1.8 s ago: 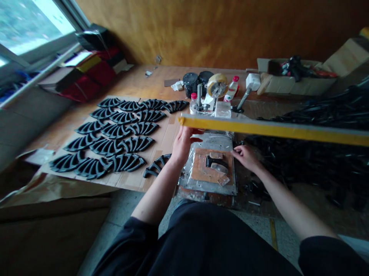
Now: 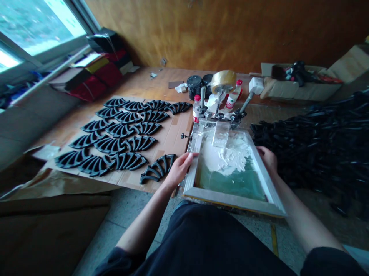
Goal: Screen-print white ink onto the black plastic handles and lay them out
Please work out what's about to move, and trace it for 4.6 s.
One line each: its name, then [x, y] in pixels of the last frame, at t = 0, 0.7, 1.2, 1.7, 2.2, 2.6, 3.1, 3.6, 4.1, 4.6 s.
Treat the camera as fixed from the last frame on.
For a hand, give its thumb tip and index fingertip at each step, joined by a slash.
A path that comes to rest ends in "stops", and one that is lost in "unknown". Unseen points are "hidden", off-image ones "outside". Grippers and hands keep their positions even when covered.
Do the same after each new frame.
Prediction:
yellow-edged printing screen frame: [229, 167] [222, 165] [224, 166] [260, 138] [204, 118] stops
ink-covered squeegee: [221, 135] [219, 172] [218, 153] [227, 113] stops
bunch of black plastic handles: [160, 168] [160, 168] [160, 168] [160, 168] [160, 168] [158, 167] [159, 167] [162, 136] [178, 122] [177, 120]
left hand: [193, 155]/[198, 154] [196, 168]/[194, 160] [196, 166]/[194, 159] [185, 123]/[199, 126] [174, 167]/[173, 164] [166, 175]/[161, 169] [168, 171]/[162, 166] [166, 145]/[163, 138] [182, 126]/[181, 124] [179, 135]/[179, 130]
right hand: [253, 150]/[248, 147] [223, 171]/[217, 173] [218, 158]/[215, 150] unknown

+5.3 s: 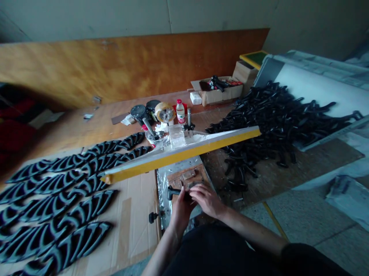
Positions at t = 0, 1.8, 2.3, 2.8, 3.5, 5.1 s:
yellow-edged printing screen frame: [184, 152] [184, 152] [184, 152] [199, 180] [193, 181] [203, 141]
ink-covered squeegee: [177, 136] [177, 136] [177, 136] [177, 136] [192, 192] [174, 132]
black plastic handle: [178, 193] hidden hidden [131, 220] stops
black plastic handle: hidden [222, 158] [188, 182] hidden hidden [127, 216]
right hand: [194, 197]/[190, 194] [222, 156]/[222, 155] [194, 183]/[184, 183] [212, 152]/[210, 149] [198, 187]/[195, 192] [213, 164]/[209, 162]

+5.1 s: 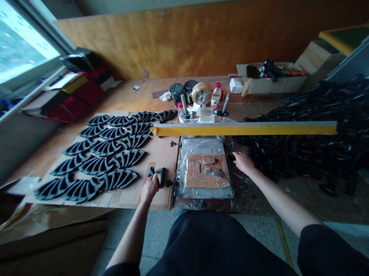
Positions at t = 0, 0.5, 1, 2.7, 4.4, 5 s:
yellow-edged printing screen frame: [239, 128] [239, 128] [213, 169] [244, 134] [218, 167] [212, 166]
ink-covered squeegee: [206, 115] [206, 115] [206, 115] [206, 115] [206, 115] [207, 177]
black plastic handle: [234, 157] [214, 161] hidden [145, 184] stops
left hand: [162, 171]/[165, 179] [165, 147]/[169, 151] [179, 163]/[185, 161] [167, 133]/[178, 130] [180, 160]/[186, 159] [188, 172]/[186, 165]
right hand: [236, 160]/[233, 156] [220, 160]/[218, 158] unknown

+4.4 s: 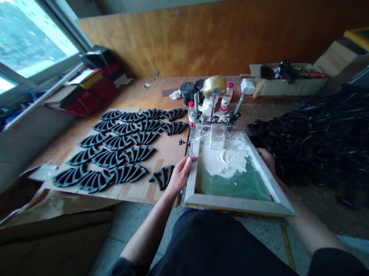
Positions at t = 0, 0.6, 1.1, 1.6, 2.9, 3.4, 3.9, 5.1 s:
yellow-edged printing screen frame: [229, 169] [221, 167] [222, 168] [259, 141] [260, 129] [239, 163] [221, 168] [253, 147]
ink-covered squeegee: [217, 137] [217, 178] [217, 165] [220, 119] [220, 119] [220, 119] [216, 159] [220, 118]
black plastic handle: hidden hidden hidden [218, 169] hidden [151, 186] stops
left hand: [191, 159]/[196, 158] [196, 171]/[194, 164] [197, 171]/[195, 164] [181, 133]/[193, 133] unknown

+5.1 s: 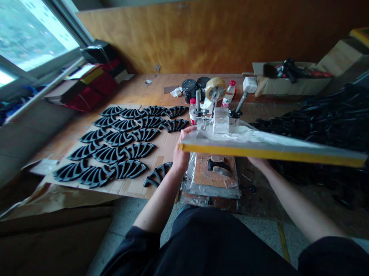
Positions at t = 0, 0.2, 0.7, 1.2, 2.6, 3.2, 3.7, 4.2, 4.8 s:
yellow-edged printing screen frame: [254, 146] [263, 135] [249, 127] [249, 127] [249, 127] [249, 127] [249, 127] [232, 166] [220, 166]
ink-covered squeegee: [221, 121] [221, 121] [221, 121] [221, 121] [221, 121] [221, 121] [221, 121] [221, 121] [218, 174]
black plastic handle: [219, 165] [218, 164] [155, 181] hidden hidden hidden hidden hidden hidden
bunch of black plastic handles: hidden hidden [161, 174] [161, 174] [160, 156] [169, 137] stops
left hand: [182, 131]/[195, 132] [192, 138]/[201, 138] [168, 177]/[170, 181] unknown

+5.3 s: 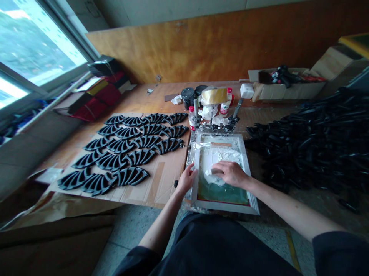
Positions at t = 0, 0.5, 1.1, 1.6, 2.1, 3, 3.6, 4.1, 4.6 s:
yellow-edged printing screen frame: [222, 172] [254, 142] [249, 134] [249, 134] [249, 134] [224, 175] [221, 172] [222, 171] [254, 140]
ink-covered squeegee: [217, 171] [216, 121] [216, 121] [216, 121] [216, 121] [216, 121] [220, 181] [215, 163] [216, 123]
black plastic handle: [219, 170] [219, 170] [190, 167] [174, 171] [174, 172] [173, 175] [173, 175] [173, 175] hidden
black plastic handle: hidden hidden hidden [263, 167] [259, 169] hidden hidden hidden [219, 170]
left hand: [197, 170]/[195, 163] [184, 136]/[192, 135] [194, 169]/[197, 174] [178, 170]/[172, 176] [185, 161]/[183, 167] [194, 169]/[195, 164] [196, 174]/[195, 168] [197, 174]/[194, 167] [181, 134]/[193, 133]
right hand: [215, 173]/[210, 169] [242, 151]/[242, 152] [234, 171]/[233, 173] [265, 166]/[259, 161] [260, 171]/[255, 164] unknown

